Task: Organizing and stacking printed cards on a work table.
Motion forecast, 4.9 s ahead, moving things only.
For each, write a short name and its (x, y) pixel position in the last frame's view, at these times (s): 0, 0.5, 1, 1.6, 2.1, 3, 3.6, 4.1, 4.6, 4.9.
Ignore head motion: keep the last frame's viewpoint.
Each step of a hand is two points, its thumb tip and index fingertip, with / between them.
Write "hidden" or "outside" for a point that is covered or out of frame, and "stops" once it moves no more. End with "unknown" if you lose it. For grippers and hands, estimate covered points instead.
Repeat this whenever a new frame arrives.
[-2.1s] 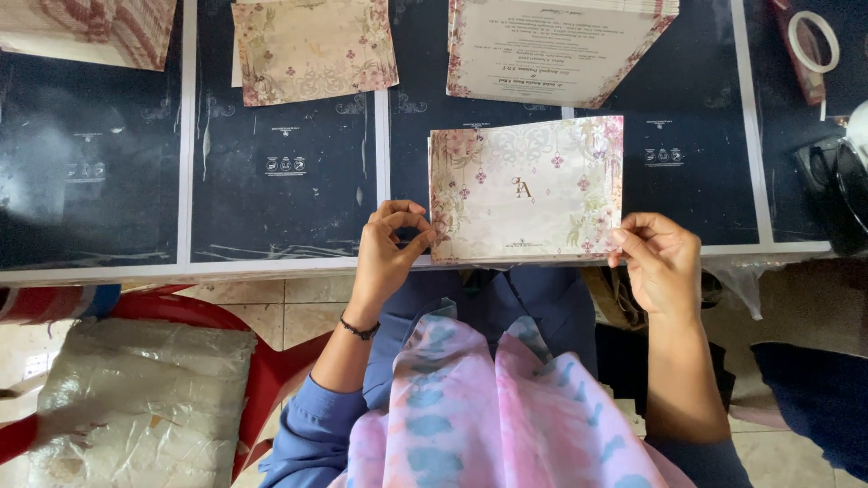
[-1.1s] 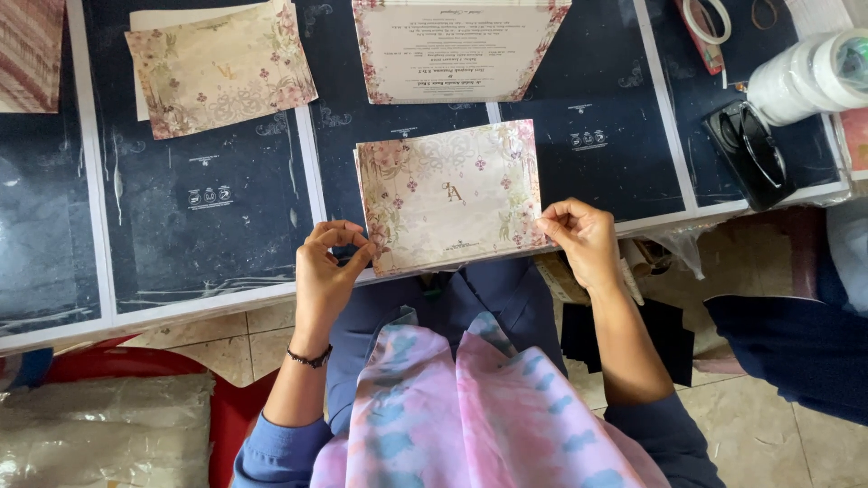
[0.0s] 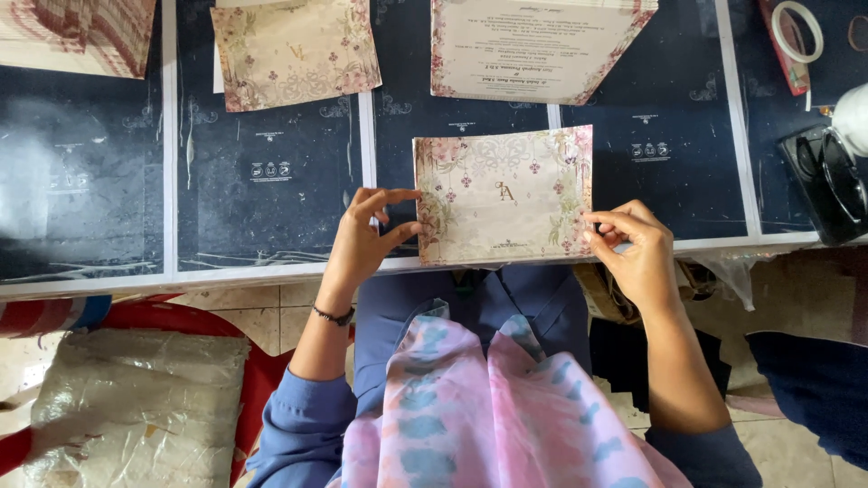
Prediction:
floral monogram sheet: (296, 52) (296, 52) (296, 52) (296, 52) (296, 52) (286, 91) (289, 145) (258, 168) (393, 137) (516, 171)
floral monogram sheet with white back: (218, 75) (218, 75) (218, 75) (218, 75) (218, 75) (208, 105) (311, 208) (301, 173) stops
printed invitation board with brown back: (532, 52) (532, 52) (532, 52) (527, 49) (518, 54) (504, 187) (496, 196) (496, 196) (496, 196) hidden
left hand: (423, 227)/(413, 193) (416, 199)/(416, 164) (413, 199)/(415, 164) (391, 187)/(393, 180) (327, 154)/(336, 146) (248, 158)/(241, 159) (224, 160)/(230, 154) (163, 195)/(152, 185) (385, 181)/(393, 164) (417, 207)/(393, 189)
right hand: (585, 232)/(585, 214) (584, 225)/(584, 212) (533, 189)/(555, 142) (559, 32)/(571, 10) (559, 61)/(561, 53) (524, 244)/(522, 229) (369, 231)/(364, 236) (373, 234)/(402, 187) (533, 221)/(535, 228) (603, 223)/(617, 228)

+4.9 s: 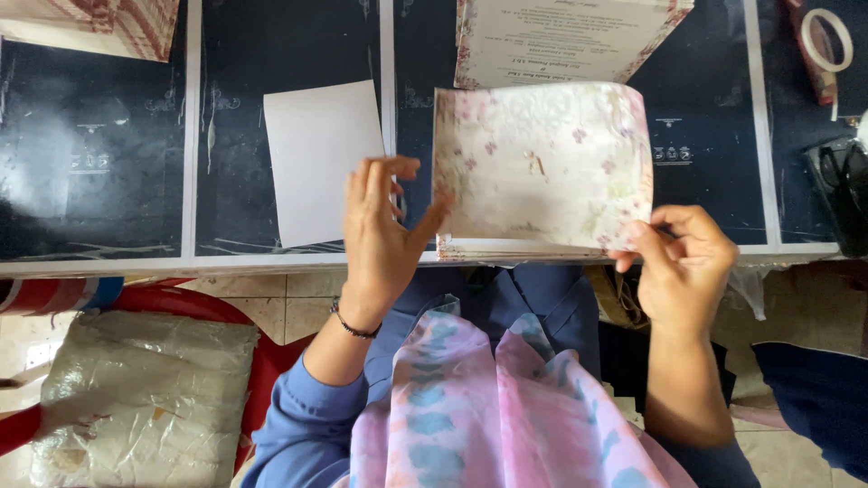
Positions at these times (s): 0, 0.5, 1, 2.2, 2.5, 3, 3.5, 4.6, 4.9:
floral monogram sheet: (542, 167) (540, 184) (535, 185) (529, 189) (530, 190) (529, 191) (528, 193) hidden hidden
floral monogram sheet with white back: (324, 163) (324, 163) (324, 163) (324, 163) (324, 163) (324, 163) (324, 163) (340, 142) (319, 138)
printed invitation board with brown back: (563, 41) (563, 41) (563, 41) (563, 41) (563, 41) (563, 41) (560, 40) (528, 189) (527, 189)
left hand: (446, 198)/(423, 179) (446, 220)/(439, 222) (446, 222)/(436, 221) (453, 225)/(447, 187) (451, 198)/(451, 166) (439, 198)/(443, 171) (403, 189)/(393, 153) (283, 179)/(283, 167) (261, 82)/(246, 98)
right hand: (630, 222)/(644, 228) (622, 232)/(632, 230) (611, 229)/(625, 225) (604, 234)/(615, 206) (609, 235)/(612, 205) (607, 204)/(614, 196) (590, 34)/(606, 7) (533, 253)/(534, 235) (569, 225)/(562, 209)

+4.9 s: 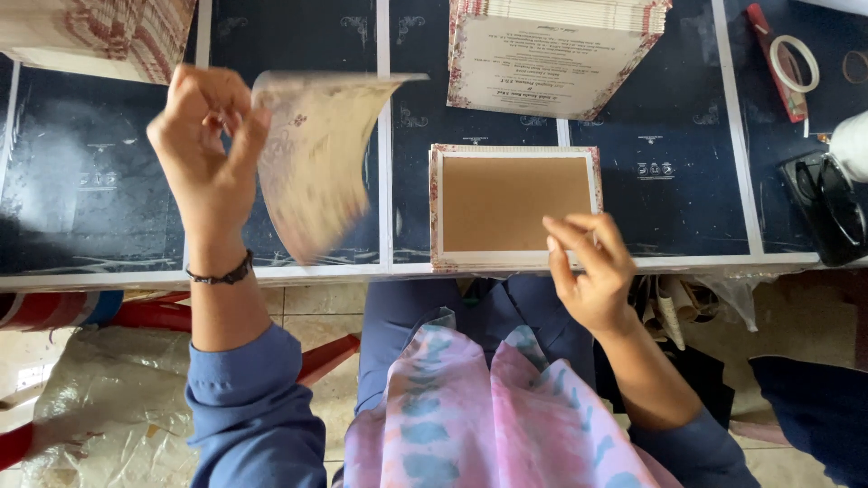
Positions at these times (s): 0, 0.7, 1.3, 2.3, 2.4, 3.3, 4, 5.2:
floral monogram sheet with white back: (319, 156) (472, 183) (528, 197) (526, 201) (526, 201) (518, 204) stops
left hand: (266, 104)/(252, 119) (378, 132)/(374, 102) (432, 236)/(427, 237) (432, 231)/(428, 233) (432, 232)/(428, 234) (431, 235)/(428, 234) (436, 233)/(433, 203) (434, 198)/(438, 165)
right hand: (556, 237)/(548, 221) (597, 211)/(596, 211) (620, 236)/(622, 233) (608, 239)/(613, 237) (608, 239)/(613, 236) (597, 238)/(603, 236) (596, 240)/(601, 223) (554, 199)/(567, 171)

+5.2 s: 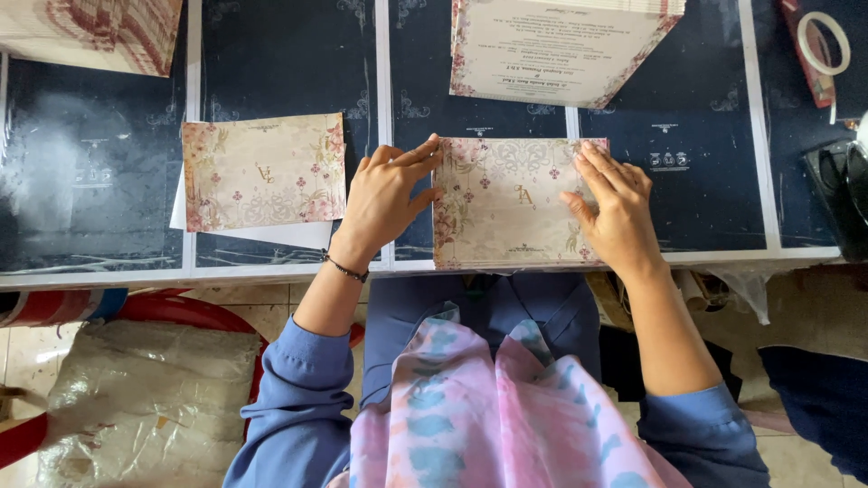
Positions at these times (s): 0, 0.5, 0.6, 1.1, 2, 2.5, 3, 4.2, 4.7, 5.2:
floral monogram sheet: (264, 172) (264, 172) (264, 172) (264, 172) (268, 168) (200, 128) (174, 44) (530, 183) (541, 188) (534, 192)
floral monogram sheet with white back: (292, 236) (292, 236) (292, 236) (292, 236) (339, 207) (300, 196) (290, 181) stops
printed invitation board with brown back: (556, 52) (548, 51) (544, 52) (537, 102) (525, 193) (525, 193) (525, 193) hidden hidden hidden
left hand: (436, 193)/(440, 158) (399, 185)/(396, 161) (330, 192)/(324, 170) (197, 168)/(198, 156) (340, 186)/(335, 182) (132, 101)/(144, 99) (74, 47)/(75, 69) (401, 181)/(417, 165) (442, 227)/(434, 227) (442, 232)/(434, 230)
right hand: (561, 192)/(576, 161) (585, 44)/(594, 15) (584, 28)/(596, 10) (577, 120)/(576, 120) (441, 228)/(431, 212) (365, 231)/(365, 218) (379, 187)/(376, 180) (623, 237)/(637, 219) (635, 234)/(643, 219) (623, 233)/(629, 219)

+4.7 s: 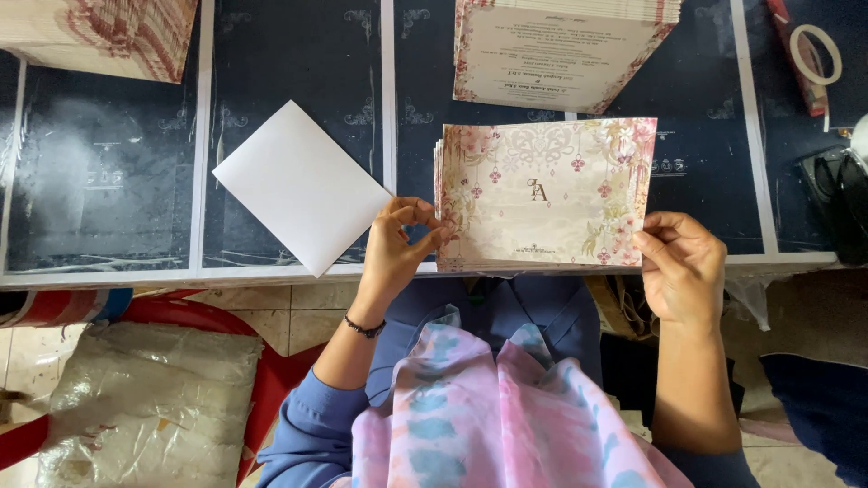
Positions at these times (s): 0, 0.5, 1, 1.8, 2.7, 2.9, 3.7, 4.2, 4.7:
floral monogram sheet: (544, 192) (537, 197) (526, 198) (524, 204) stops
left hand: (447, 231)/(440, 231) (447, 235)/(439, 233) (451, 237)/(438, 232) (448, 237)/(433, 231) (445, 220)/(442, 180) (443, 224)/(442, 174) (439, 224)/(441, 174) (381, 211)/(375, 189) (277, 256)/(277, 236)
right hand: (637, 238)/(644, 223) (624, 238)/(630, 223) (607, 233)/(623, 220) (603, 238)/(612, 229) (604, 241)/(605, 226) (606, 242)/(605, 227) (554, 211)/(582, 155) (583, 68)/(597, 34) (576, 71)/(582, 59)

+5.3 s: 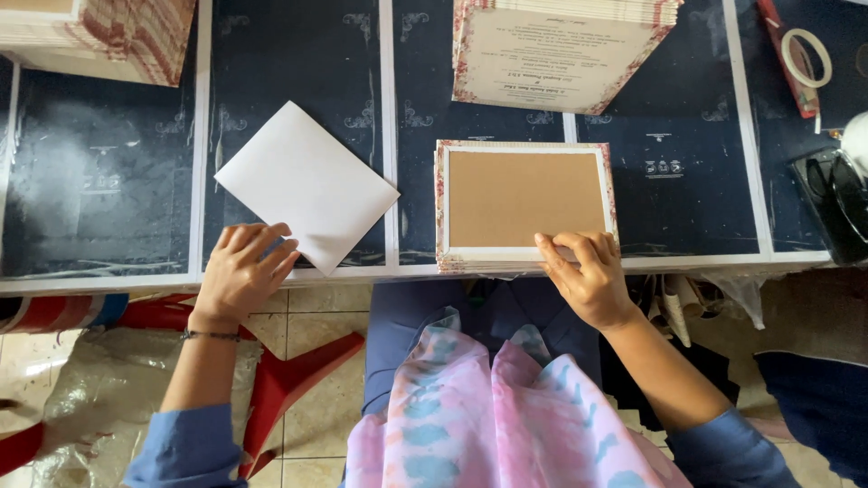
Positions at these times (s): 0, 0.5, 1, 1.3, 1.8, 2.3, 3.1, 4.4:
floral monogram sheet with white back: (306, 184) (308, 174) (315, 156) (284, 139) (441, 192) (457, 142) (534, 198) (526, 202)
left hand: (296, 252)/(294, 246) (305, 233)/(304, 228) (317, 214)/(311, 215) (239, 130)/(252, 132) (387, 134)/(384, 137) (386, 179)/(381, 192) (440, 232)/(434, 232) (444, 234)/(437, 217)
right hand: (537, 257)/(537, 240) (561, 251)/(562, 230) (583, 240)/(578, 223) (585, 229)/(583, 213) (572, 198)/(592, 181) (520, 238)/(528, 234) (622, 247)/(625, 240) (599, 243)/(609, 237)

